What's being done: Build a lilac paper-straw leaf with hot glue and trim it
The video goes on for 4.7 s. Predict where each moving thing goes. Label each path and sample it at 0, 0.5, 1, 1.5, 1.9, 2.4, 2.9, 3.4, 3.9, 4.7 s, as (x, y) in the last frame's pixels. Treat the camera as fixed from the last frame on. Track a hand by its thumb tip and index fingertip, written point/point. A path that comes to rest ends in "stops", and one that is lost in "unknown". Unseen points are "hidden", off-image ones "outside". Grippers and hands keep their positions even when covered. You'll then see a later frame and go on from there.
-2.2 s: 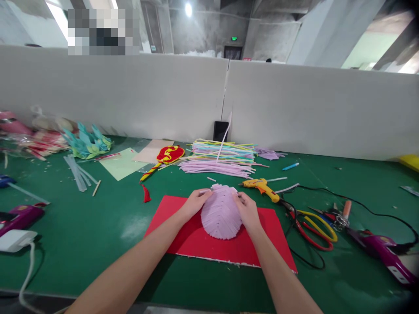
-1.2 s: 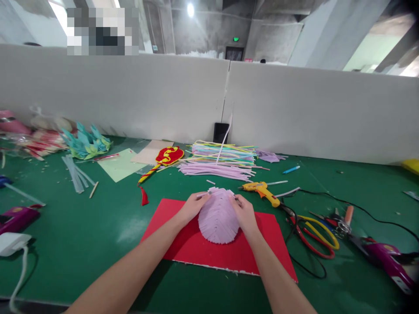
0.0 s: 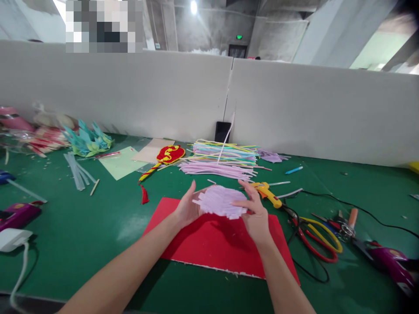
lilac paper-straw leaf: (221, 201) (216, 194) (216, 193) (217, 195) (221, 195) (218, 194) (216, 194) (219, 195) (220, 194) (223, 198)
left hand: (199, 181)/(216, 186) (202, 189)/(204, 178) (203, 189)/(204, 178) (204, 189)/(206, 178) (207, 190)/(209, 180) (205, 190)/(206, 181) (204, 189)/(205, 181) (207, 190)/(208, 181) (208, 191)/(210, 184) (212, 194)/(214, 189)
right hand: (238, 206)/(231, 205) (238, 203)/(231, 198) (234, 198)/(237, 190) (232, 201)/(239, 186) (236, 200)/(236, 191) (233, 198)/(234, 188) (232, 197)/(234, 186) (234, 198)/(238, 187) (235, 197)/(238, 187) (239, 196)/(239, 195)

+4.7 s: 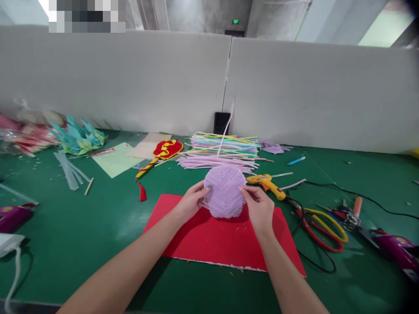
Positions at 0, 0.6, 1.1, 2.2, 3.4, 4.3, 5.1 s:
lilac paper-straw leaf: (225, 192) (218, 197) (219, 199) (213, 190) (219, 202) (212, 193) (208, 187)
left hand: (213, 189)/(214, 183) (209, 192)/(209, 186) (208, 194)/(209, 188) (201, 187)/(201, 180) (208, 196)/(209, 188) (201, 188)/(201, 182) (197, 185)/(197, 180)
right hand: (241, 189)/(241, 189) (246, 189)/(248, 192) (248, 189)/(251, 195) (245, 189)/(246, 194) (246, 192)/(245, 200) (242, 193)/(247, 207) (225, 207)/(231, 217)

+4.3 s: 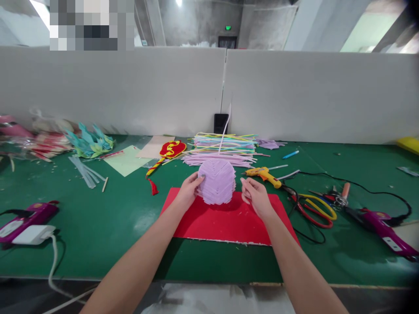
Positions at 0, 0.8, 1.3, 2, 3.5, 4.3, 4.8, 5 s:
lilac paper-straw leaf: (217, 181) (213, 177) (216, 181) (225, 189) (227, 189) (228, 196) (228, 199) (229, 199)
left hand: (207, 177)/(206, 173) (203, 176)/(202, 172) (207, 177)/(206, 174) (216, 184)/(215, 180) (216, 184)/(215, 181) (218, 187)/(217, 183) (220, 190)/(219, 185) (221, 190)/(220, 185)
right hand: (242, 179)/(247, 191) (229, 193)/(234, 201) (241, 180)/(242, 190) (233, 187)/(231, 188) (258, 172)/(261, 175) (247, 177)/(246, 175) (243, 180)/(244, 181) (246, 177)/(247, 181)

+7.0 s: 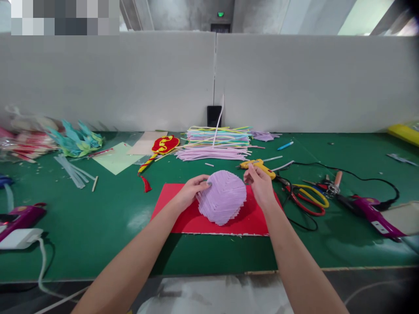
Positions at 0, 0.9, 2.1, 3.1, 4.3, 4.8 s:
lilac paper-straw leaf: (222, 197) (222, 201) (216, 207) (215, 206) (215, 207) (217, 195)
right hand: (251, 164)/(248, 177) (250, 165)/(250, 179) (229, 183)/(237, 191) (230, 180)/(238, 188) (232, 178)/(238, 187) (251, 165)/(249, 174)

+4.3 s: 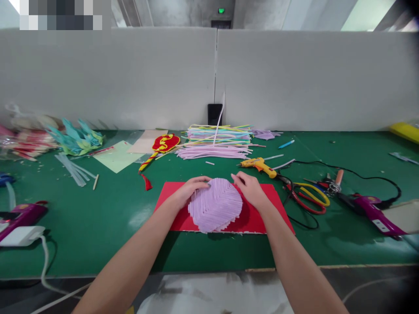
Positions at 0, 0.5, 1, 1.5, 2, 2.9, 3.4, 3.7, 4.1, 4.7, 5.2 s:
lilac paper-straw leaf: (215, 205) (217, 193) (216, 197) stops
left hand: (212, 187)/(214, 183) (207, 181)/(206, 179) (201, 177)/(200, 181) (220, 173)/(221, 161) (221, 180)/(224, 177) (208, 167)/(211, 167) (209, 169)/(211, 171) (208, 169)/(209, 174) (212, 171)/(214, 173) (215, 174)/(220, 175) (215, 175)/(220, 176)
right hand: (233, 176)/(239, 185) (252, 163)/(249, 173) (245, 167)/(246, 170) (226, 168)/(229, 164) (222, 174)/(222, 171) (221, 173)/(213, 173) (219, 174)/(211, 172) (222, 172)/(211, 171) (226, 168)/(217, 161) stops

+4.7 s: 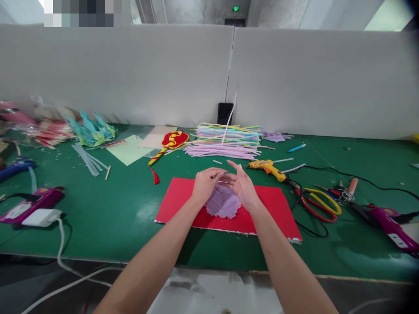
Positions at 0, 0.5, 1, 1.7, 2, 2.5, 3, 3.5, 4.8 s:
left hand: (224, 172)/(228, 174) (223, 174)/(228, 175) (224, 176)/(226, 176) (220, 167)/(219, 170) (222, 169)/(222, 171) (224, 169)/(221, 170) (212, 163)/(211, 167) (194, 158)/(194, 157) (203, 167)/(206, 161)
right hand: (239, 165)/(228, 160) (237, 164)/(226, 160) (234, 168)/(226, 163) (245, 162)/(233, 158) (243, 164)/(234, 160) (245, 163)/(234, 159) (241, 164)/(229, 161) (242, 164)/(230, 163) (269, 171)/(272, 168)

